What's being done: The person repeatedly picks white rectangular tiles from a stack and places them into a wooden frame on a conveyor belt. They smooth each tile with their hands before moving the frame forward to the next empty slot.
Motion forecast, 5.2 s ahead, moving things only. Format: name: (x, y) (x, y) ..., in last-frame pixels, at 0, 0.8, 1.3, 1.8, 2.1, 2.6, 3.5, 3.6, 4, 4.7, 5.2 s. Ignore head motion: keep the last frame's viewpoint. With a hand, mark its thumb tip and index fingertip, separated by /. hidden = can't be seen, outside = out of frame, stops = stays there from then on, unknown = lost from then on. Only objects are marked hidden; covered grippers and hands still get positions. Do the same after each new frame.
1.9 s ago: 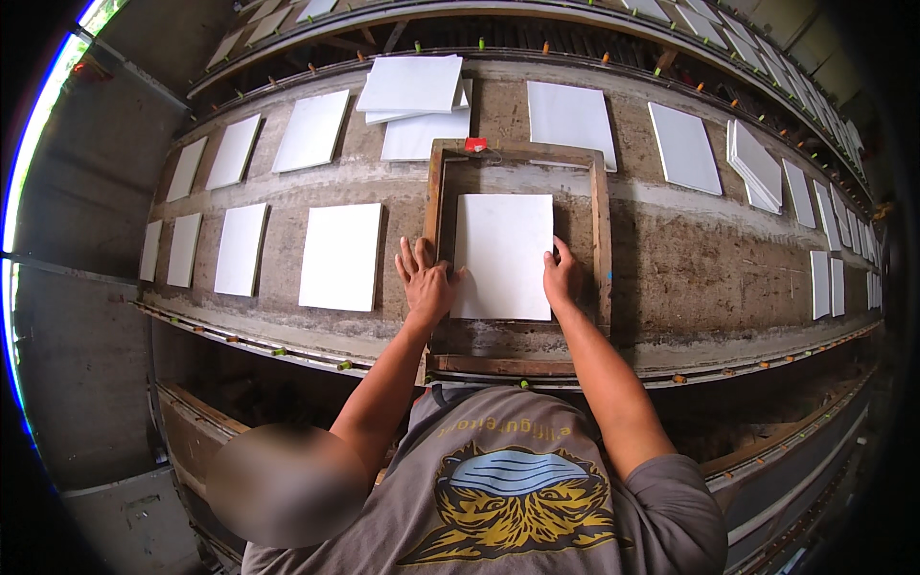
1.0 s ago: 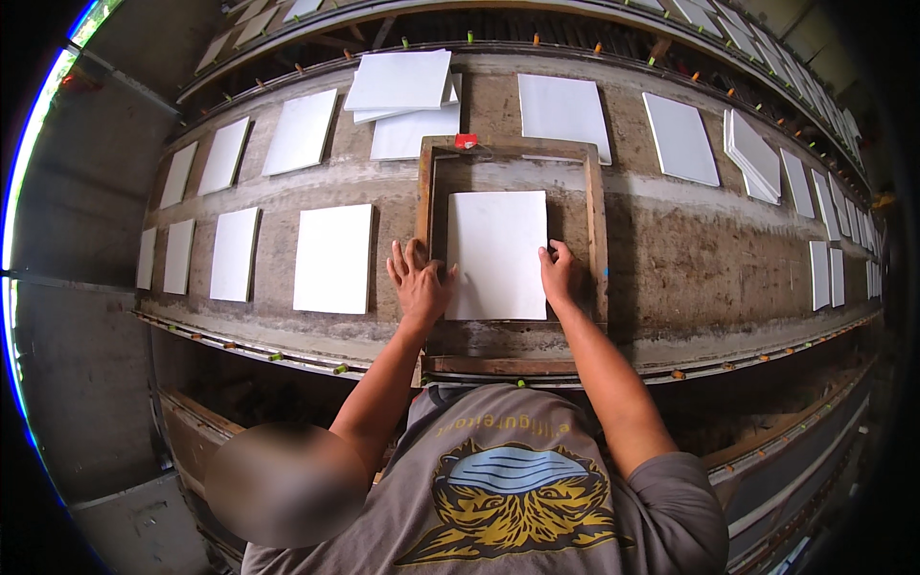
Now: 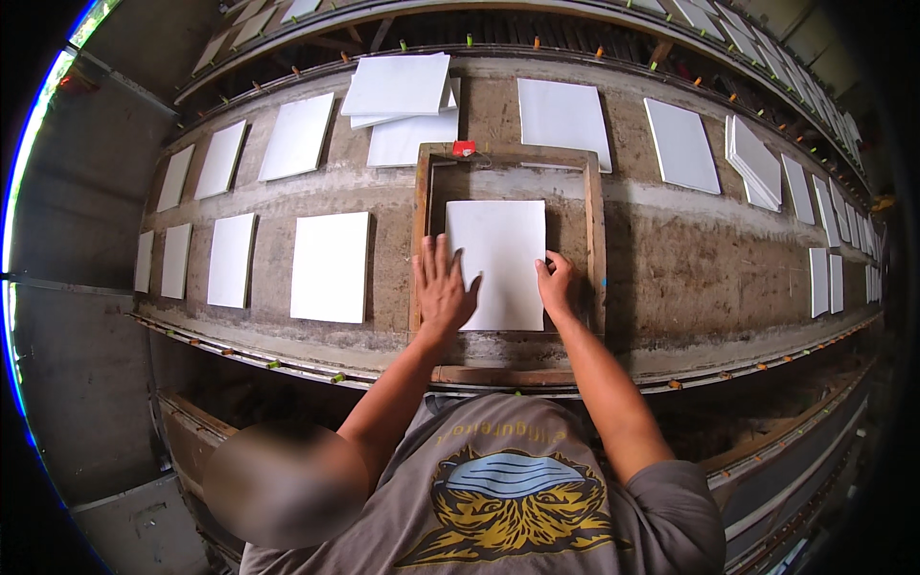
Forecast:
wooden frame with red tape: (509, 266) (509, 266) (509, 266) (509, 266) (509, 266) (509, 266) (504, 251) (506, 246) (565, 230) (640, 247) (640, 257)
left hand: (479, 274)/(457, 246) (500, 274)/(480, 242) (491, 280)/(484, 246) (486, 273)/(479, 245) (485, 275)/(481, 247) (484, 271)/(478, 244) (407, 274)/(403, 279) (407, 272)/(404, 277) (460, 251)/(457, 249) (568, 268)/(557, 264) (569, 278)/(560, 281)
right hand: (536, 260)/(545, 253) (499, 213)/(515, 180) (501, 232)/(519, 198) (500, 260)/(515, 225) (493, 248)/(505, 213) (524, 286)/(538, 249) (585, 292)/(612, 266) (591, 287)/(618, 261) (645, 265)/(668, 240) (693, 286)/(709, 266) (693, 288)/(707, 267)

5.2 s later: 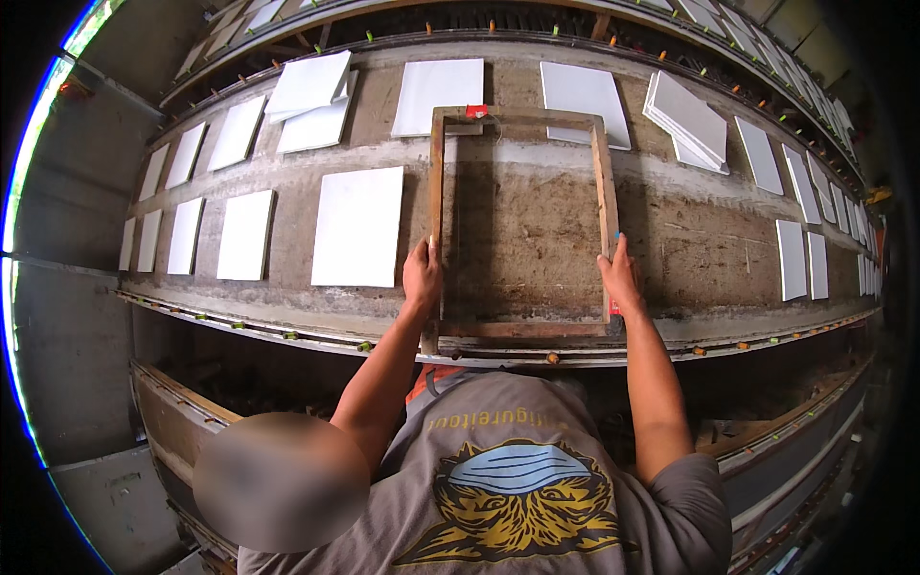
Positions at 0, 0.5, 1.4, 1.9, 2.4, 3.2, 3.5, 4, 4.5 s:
wooden frame with red tape: (523, 220) (535, 229) (535, 232) (537, 233) (536, 233) (540, 231) (538, 233) (545, 229) (545, 229)
left hand: (433, 240)/(433, 245) (445, 246)/(442, 247) (447, 255)/(436, 246) (451, 257)/(440, 248) (451, 261)/(439, 250) (454, 280)/(445, 263) (451, 280)/(444, 263) (424, 263)/(418, 250) (299, 201)/(315, 200)
right hand: (600, 256)/(622, 234) (610, 267)/(631, 245) (610, 268)/(632, 245) (613, 268)/(635, 245) (611, 271)/(635, 247) (621, 269)/(641, 254) (620, 269)/(640, 252) (575, 250)/(604, 228) (361, 190)/(387, 175)

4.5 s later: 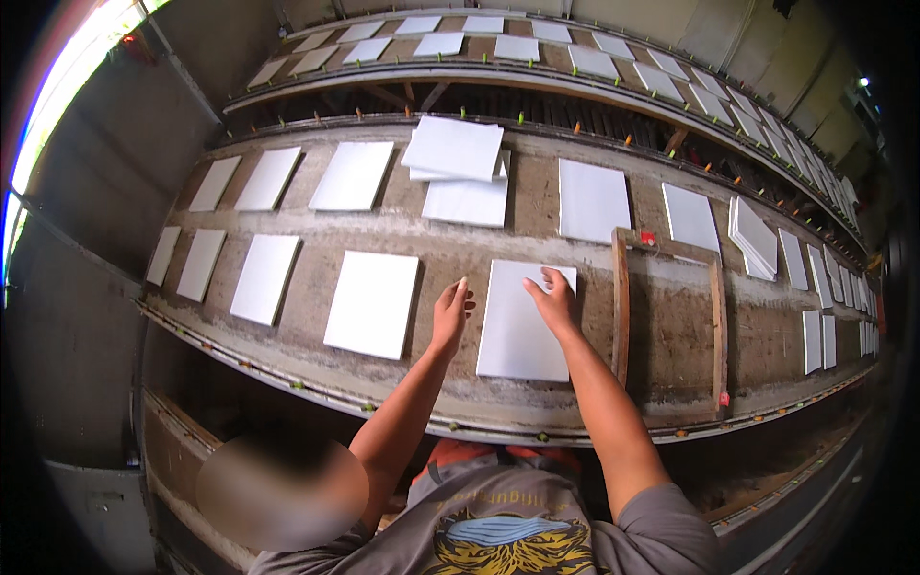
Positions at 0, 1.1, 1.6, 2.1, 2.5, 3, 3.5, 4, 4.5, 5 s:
white rectangular tile: (453, 148) (450, 150) (490, 228) (545, 295) (664, 277) (685, 307) (689, 308) (657, 329) stops
white rectangular tile: (446, 174) (442, 178) (459, 252) (495, 301) (519, 316) (536, 318) stops
left hand: (463, 282)/(467, 282) (448, 244)/(458, 252) (470, 260)/(473, 253) (492, 311)/(502, 305) (476, 301)/(456, 296) (645, 305)/(643, 308) (631, 325)/(619, 310) (617, 349)/(611, 331) stops
right hand: (526, 282)/(544, 270) (468, 175)/(482, 179) (528, 287)/(557, 275) (580, 313)/(607, 301) (684, 301)/(687, 292) (694, 322)/(698, 311) (706, 306)/(714, 293) (675, 320)/(681, 307) stops

